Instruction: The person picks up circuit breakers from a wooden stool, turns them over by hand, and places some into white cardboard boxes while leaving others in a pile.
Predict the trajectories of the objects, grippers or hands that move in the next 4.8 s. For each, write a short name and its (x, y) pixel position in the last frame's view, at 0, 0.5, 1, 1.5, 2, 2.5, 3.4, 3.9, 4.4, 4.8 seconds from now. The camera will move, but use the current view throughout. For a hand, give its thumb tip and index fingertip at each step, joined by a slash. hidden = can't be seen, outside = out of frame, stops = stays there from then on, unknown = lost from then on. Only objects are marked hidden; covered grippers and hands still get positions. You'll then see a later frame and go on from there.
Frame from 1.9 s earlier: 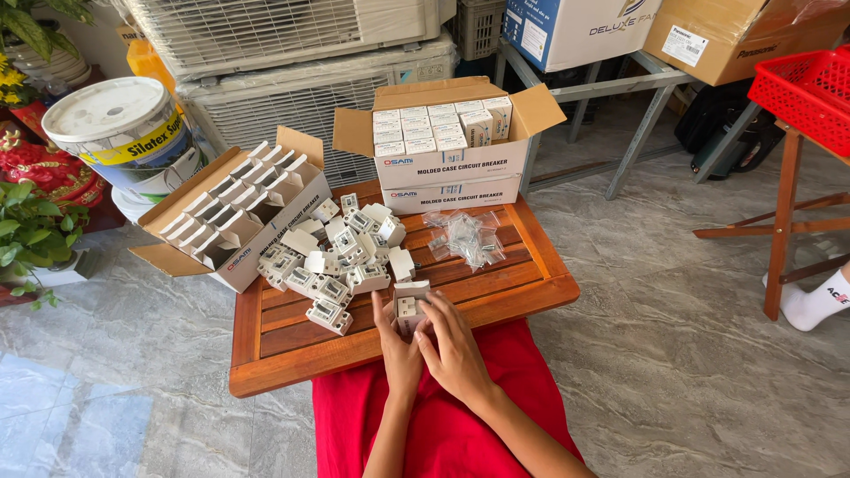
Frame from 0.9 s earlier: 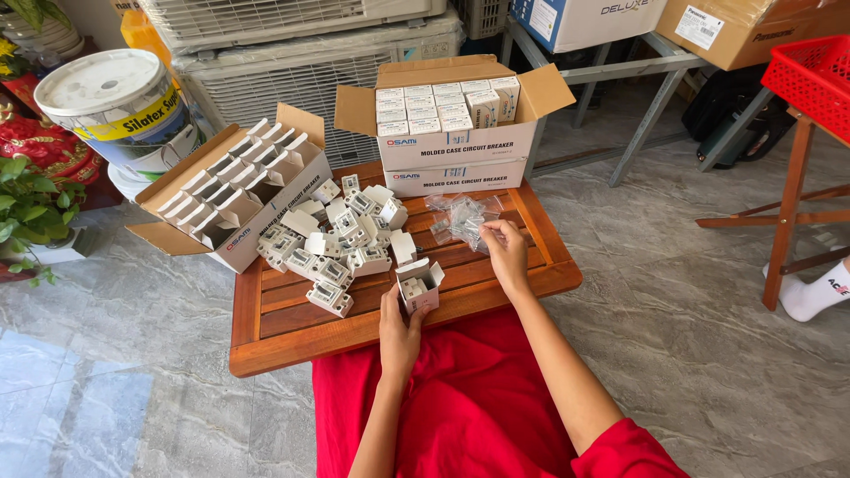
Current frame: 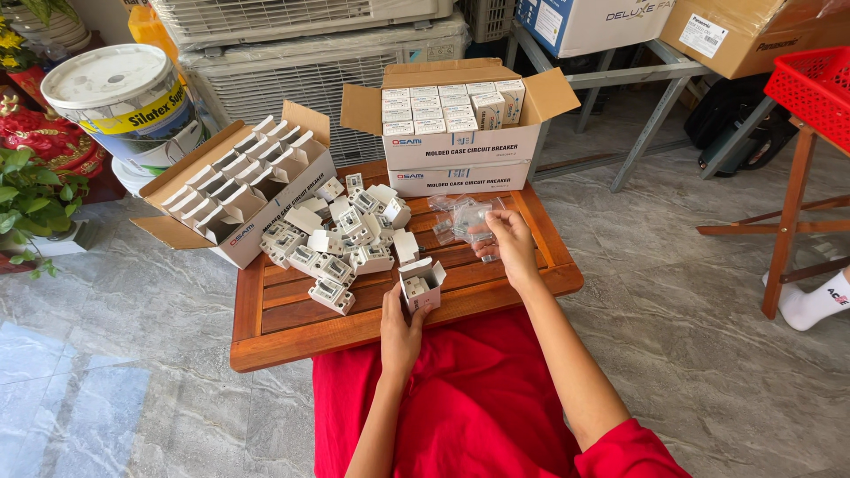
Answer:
small clear bag of screws: (483, 228) (475, 232) (466, 236) (446, 265) (436, 277) hidden hidden hidden hidden hidden
left hand: (430, 305)/(405, 281) (430, 303)/(406, 280) (430, 303)/(406, 281) (431, 303)/(407, 281) (433, 305)/(409, 283) (427, 307)/(407, 281) (419, 299)/(414, 280) (415, 295)/(416, 281) (417, 292)/(420, 280) (424, 297)/(423, 288)
right hand: (489, 214)/(488, 213) (473, 231)/(469, 226) (470, 234)/(462, 237) (457, 251)/(452, 250) (438, 275)/(437, 269) (430, 281)/(430, 275) (435, 283)/(434, 266) (432, 284)/(428, 269) (430, 285)/(427, 275) (429, 290)/(426, 285)

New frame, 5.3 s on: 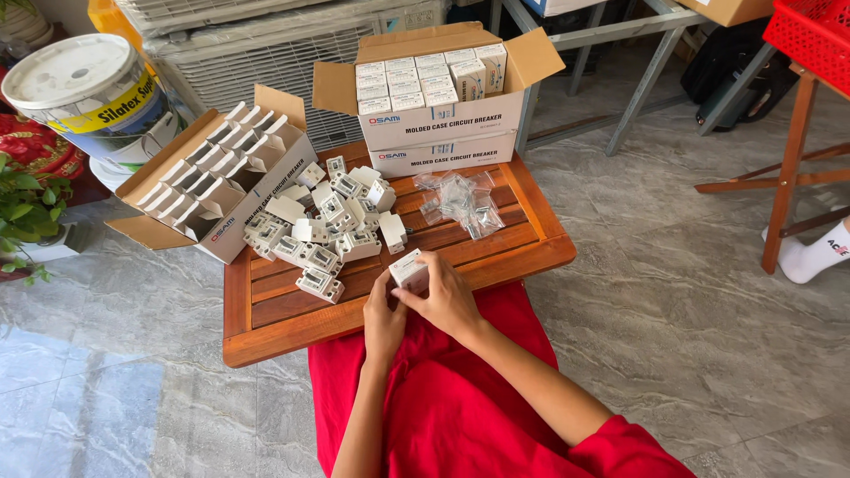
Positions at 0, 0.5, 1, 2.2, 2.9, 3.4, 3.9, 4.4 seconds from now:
small white cardboard box: (409, 271) (507, 101) (516, 29) (482, 54) hidden hidden hidden hidden
white circuit breaker: (319, 284) (319, 284) (319, 284) (319, 284) (319, 284) (372, 291) (414, 269) (399, 268)
left hand: (405, 294)/(392, 267) (451, 147)/(441, 123) (477, 104)/(480, 69) (446, 171)/(442, 150) (342, 301)/(288, 279) (396, 305)/(349, 291) (425, 295)/(404, 278) (417, 288)/(375, 244)
right hand: (397, 291)/(417, 262) (493, 107)/(523, 71) (500, 32)/(531, 4) (471, 83)/(468, 63) (397, 273)/(391, 258) (394, 289)/(388, 284) (417, 235)/(421, 241) (397, 270)/(397, 246)

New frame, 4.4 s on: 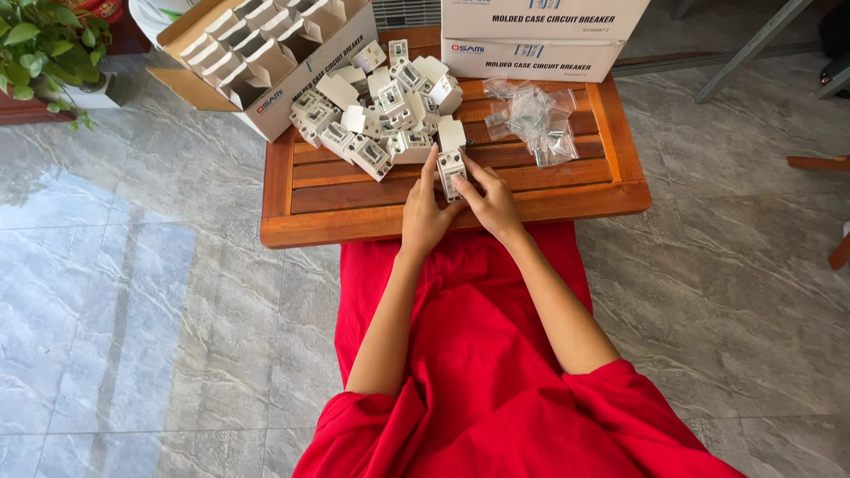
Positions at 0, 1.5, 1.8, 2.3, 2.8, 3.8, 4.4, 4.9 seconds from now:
left hand: (467, 200)/(434, 143) (450, 206)/(439, 147) (450, 207)/(444, 150) (464, 206)/(446, 149) stops
right hand: (452, 176)/(456, 150) (442, 202)/(452, 146) (443, 208)/(454, 154) (443, 196)/(455, 149) (447, 187)/(455, 145) (460, 182)/(458, 148) (453, 186)/(443, 165) (450, 190)/(444, 166)

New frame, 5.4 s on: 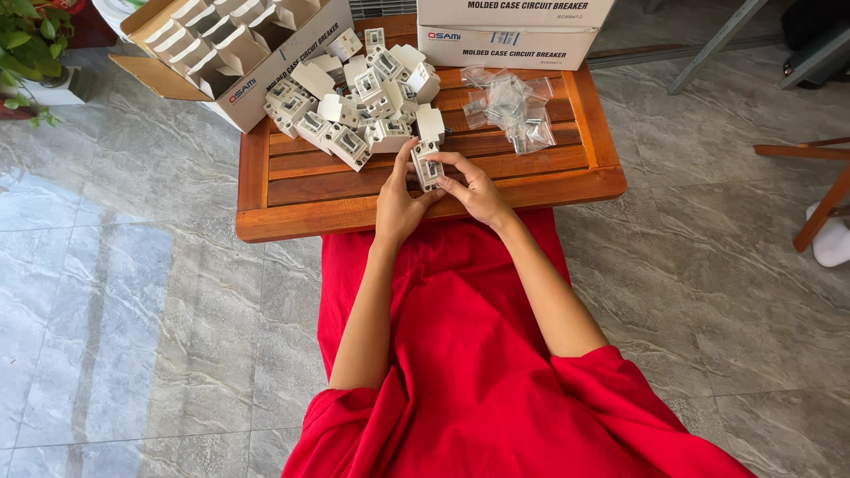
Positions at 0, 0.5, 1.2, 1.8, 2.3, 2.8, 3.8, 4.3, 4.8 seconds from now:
left hand: (446, 191)/(415, 138) (448, 193)/(415, 139) (439, 190)/(414, 148) (435, 186)/(412, 145) (441, 195)/(425, 155) (443, 196)/(419, 182) (440, 195)/(421, 186) (439, 195)/(421, 186) (438, 194)/(417, 154)
right hand: (437, 175)/(429, 152) (442, 174)/(433, 164) (438, 179)/(439, 145) (440, 178)/(442, 150) (454, 170)/(446, 145) (443, 176)/(445, 142) stops

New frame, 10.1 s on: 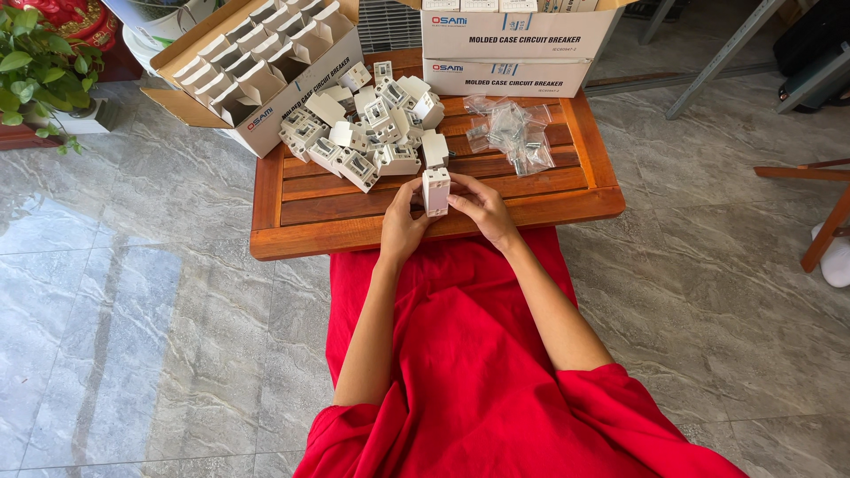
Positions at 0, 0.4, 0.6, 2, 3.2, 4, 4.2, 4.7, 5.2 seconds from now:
left hand: (443, 212)/(427, 181) (444, 211)/(425, 181) (445, 212)/(424, 181) (437, 213)/(433, 182) (437, 197)/(425, 169) (424, 187)/(425, 180) (424, 187)/(425, 180) (439, 202)/(427, 178) (439, 199)/(430, 179)

